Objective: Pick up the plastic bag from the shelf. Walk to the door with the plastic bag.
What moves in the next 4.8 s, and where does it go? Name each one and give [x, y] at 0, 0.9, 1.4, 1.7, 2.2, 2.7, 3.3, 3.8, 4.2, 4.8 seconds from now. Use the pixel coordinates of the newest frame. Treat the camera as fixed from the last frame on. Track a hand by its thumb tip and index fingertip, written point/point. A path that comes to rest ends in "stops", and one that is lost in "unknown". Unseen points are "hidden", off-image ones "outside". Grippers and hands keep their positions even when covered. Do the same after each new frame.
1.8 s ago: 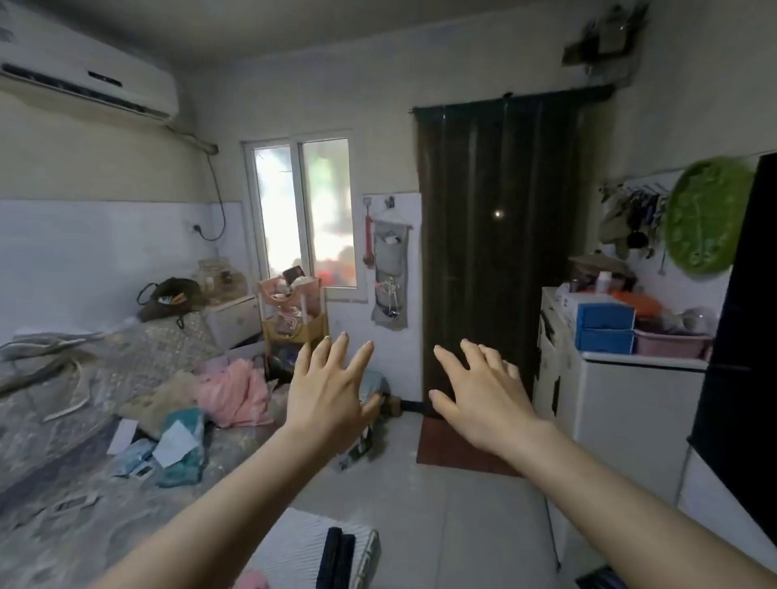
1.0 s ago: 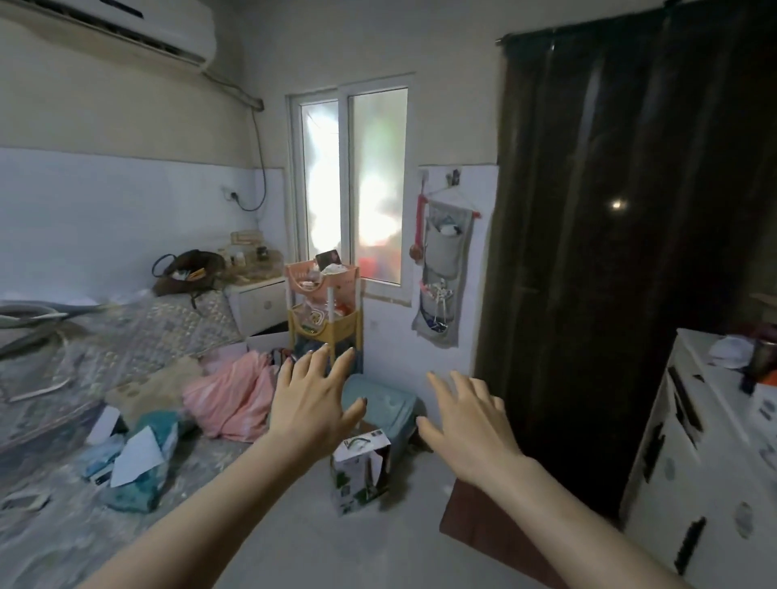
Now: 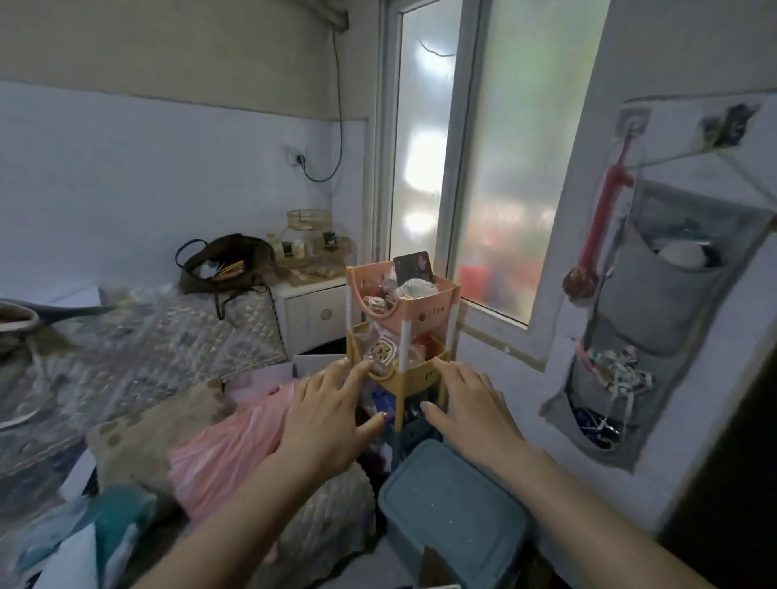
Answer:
clear plastic bag: [416, 289] [416, 289] [413, 285] [403, 270] [425, 283] [548, 580] hidden hidden hidden hidden
left hand: [388, 408]/[371, 350] [384, 278]/[381, 261] [410, 288]/[407, 273] [402, 261]/[401, 259] [430, 261]/[441, 264] [601, 559]/[609, 510] unknown
right hand: [422, 397]/[433, 355] [417, 279]/[427, 268] [423, 282]/[422, 275] [420, 265]/[421, 259] [446, 272]/[451, 267] [631, 562]/[616, 561] unknown

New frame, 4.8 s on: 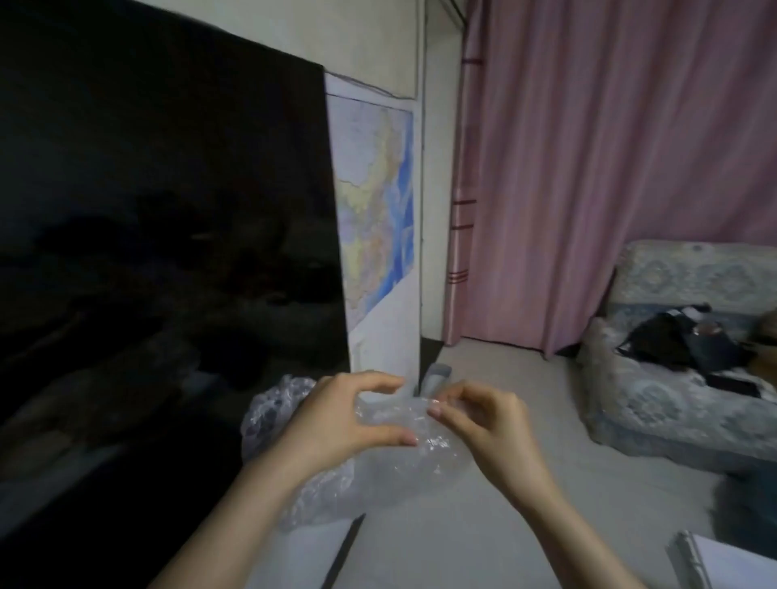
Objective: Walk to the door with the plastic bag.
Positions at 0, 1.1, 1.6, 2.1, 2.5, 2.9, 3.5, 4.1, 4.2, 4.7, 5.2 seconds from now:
clear plastic bag: [364, 461] [485, 240] [468, 223] [455, 228] [454, 225] [456, 228] [462, 231] [466, 235] stops
left hand: [424, 446]/[411, 381] [491, 226]/[487, 224] [454, 212]/[456, 213] [441, 220]/[441, 217] [445, 214]/[442, 215] [444, 215]/[444, 219] [461, 229]/[455, 235] [456, 223]/[456, 224] [456, 222]/[455, 225] [456, 218]/[453, 223] [446, 232]/[448, 231]
right hand: [428, 407]/[435, 415] [491, 219]/[493, 214] [471, 206]/[475, 204] [450, 215]/[452, 213] [444, 214]/[444, 212] [450, 223]/[450, 220] [449, 216]/[452, 218] [454, 226]/[438, 219] [452, 230]/[440, 227] [451, 238]/[451, 236] [452, 229]/[453, 225]

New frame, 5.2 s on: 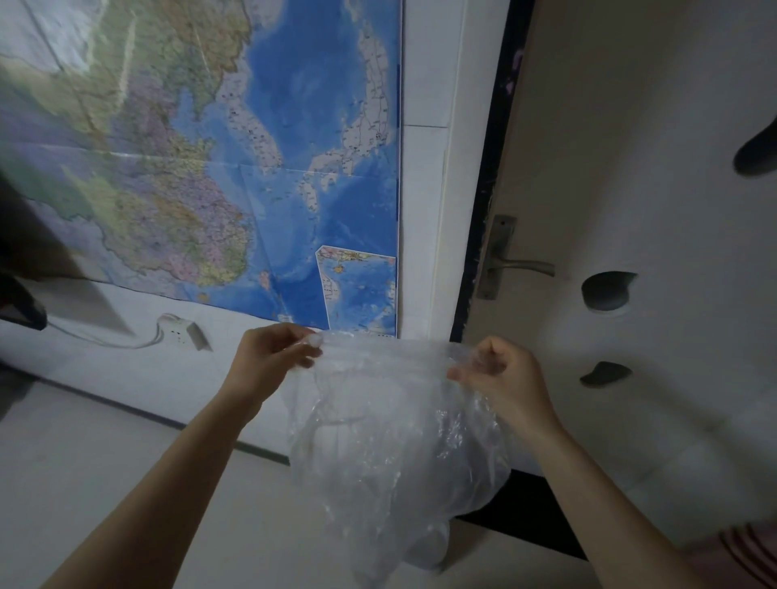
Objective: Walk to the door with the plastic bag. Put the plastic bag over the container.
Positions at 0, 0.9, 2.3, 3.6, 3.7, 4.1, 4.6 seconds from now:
clear plastic bag: [395, 443] [415, 427] [412, 464] [419, 490] [405, 491] [382, 542] [397, 565]
left hand: [321, 338]/[322, 340] [387, 409]/[389, 384] [329, 388]/[329, 398] [368, 460]/[353, 420] [361, 459]/[355, 415] [368, 504]/[360, 463] [393, 529]/[377, 489]
right hand: [442, 372]/[476, 372] [431, 382]/[426, 348] [489, 383]/[495, 384] [464, 448]/[485, 453] [456, 452]/[479, 461] [428, 513]/[450, 516] [423, 528]/[438, 518]

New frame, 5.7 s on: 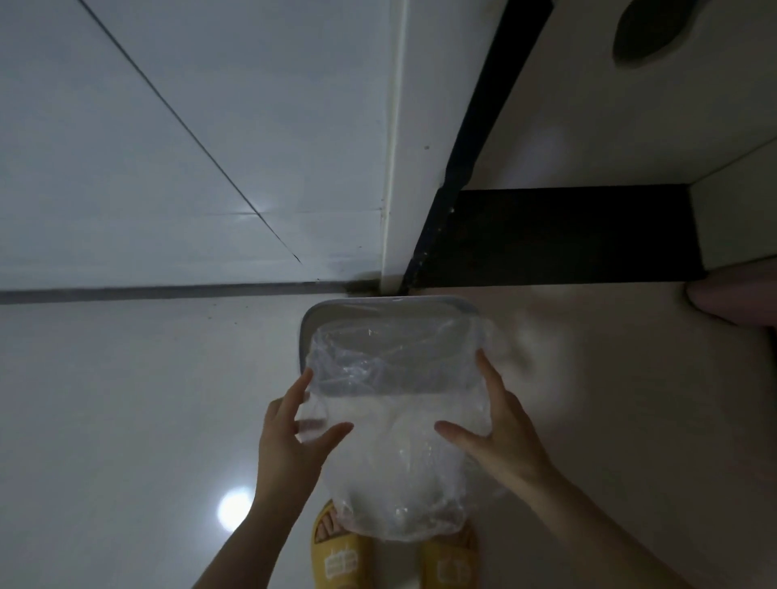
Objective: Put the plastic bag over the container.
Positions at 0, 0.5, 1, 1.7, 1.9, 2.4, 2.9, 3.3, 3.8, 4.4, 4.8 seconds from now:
clear plastic bag: [398, 423] [394, 400] [393, 392] [377, 367] [355, 353] [336, 349] [333, 349] [363, 345] [356, 343] [399, 355] [418, 354]
small gray rectangular bin: [391, 346] [391, 346] [391, 346] [391, 346] [391, 346] [391, 346] [391, 346] [391, 346] [391, 346] [398, 370] [404, 374]
left hand: [351, 425]/[310, 366] [343, 359]/[307, 312] [357, 429]/[301, 367] [328, 366]/[285, 326] [340, 432]/[285, 346] [311, 363]/[281, 339] [262, 342]/[268, 351] [275, 307]/[271, 323] [302, 311]/[299, 288] [363, 356]/[359, 315] [379, 345]/[370, 313]
right hand: [431, 422]/[477, 346] [418, 364]/[433, 317] [445, 418]/[471, 345] [445, 354]/[441, 327] [399, 349]/[397, 323] [364, 362]/[350, 316] [334, 303]/[342, 303] [340, 286]/[336, 286] [343, 287]/[338, 273] [447, 309]/[447, 319] [472, 298]/[469, 299]

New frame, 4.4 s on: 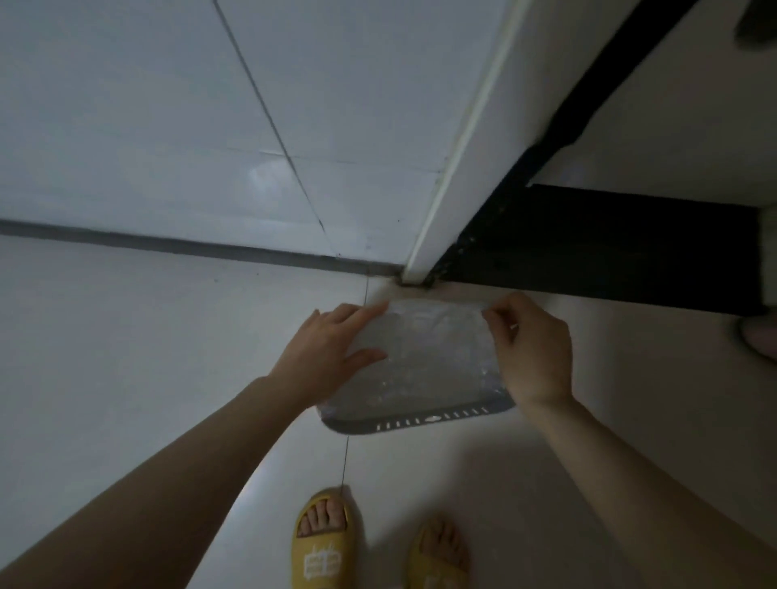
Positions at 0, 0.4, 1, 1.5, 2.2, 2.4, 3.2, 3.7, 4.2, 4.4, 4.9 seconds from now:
clear plastic bag: [425, 352] [445, 354] [470, 363] [460, 363] [428, 366] [424, 365] [425, 372] [424, 371] [418, 370] [420, 370] [431, 372]
small gray rectangular bin: [416, 368] [422, 373] [423, 380] [429, 381] [423, 373] [423, 373] [423, 373] [423, 373] [423, 373] [423, 373] [431, 374]
left hand: [384, 347]/[384, 300] [405, 337]/[396, 300] [514, 349]/[497, 294] [499, 347]/[488, 287] [327, 380]/[318, 391] [297, 389]/[297, 395] [265, 421]/[244, 408] [380, 437]/[363, 335] [369, 400]/[338, 328] [374, 408]/[339, 318] [360, 418]/[338, 307]
right hand: [489, 308]/[488, 319] [514, 300]/[510, 300] [546, 362]/[555, 374] [533, 387]/[535, 394] [471, 414]/[466, 403] [461, 393]/[459, 391] [466, 440]/[471, 411] [466, 420]/[452, 308] [469, 393]/[477, 310] [485, 397]/[487, 303] [500, 416]/[509, 291]

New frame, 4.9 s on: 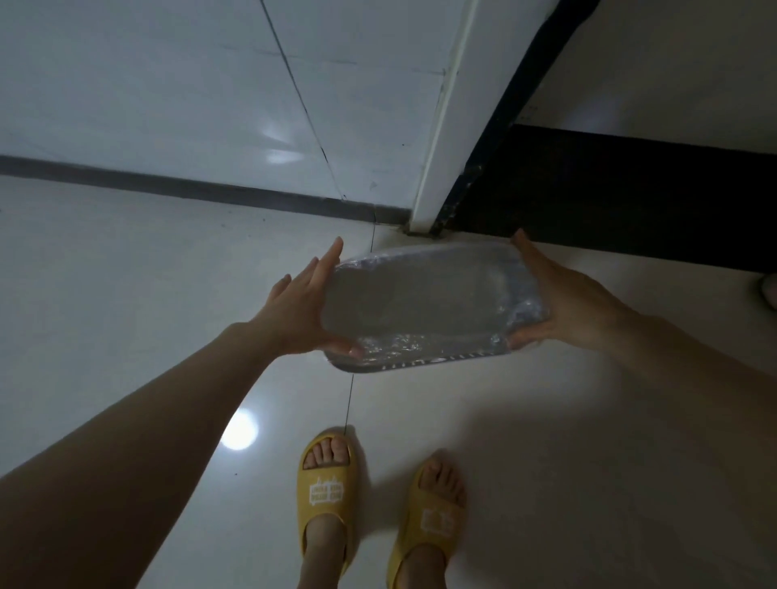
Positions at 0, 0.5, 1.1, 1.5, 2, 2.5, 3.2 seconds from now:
left hand: [360, 350]/[340, 242] [359, 346]/[304, 254] [361, 369]/[338, 261] [352, 376]/[340, 261] [373, 389]/[353, 244] [351, 372]/[340, 247] [374, 358]/[388, 232]
right hand: [499, 349]/[515, 224] [501, 332]/[527, 219] [504, 380]/[519, 255] [493, 374]/[510, 284] [488, 390]/[486, 237] [500, 375]/[521, 247] [479, 372]/[479, 234]

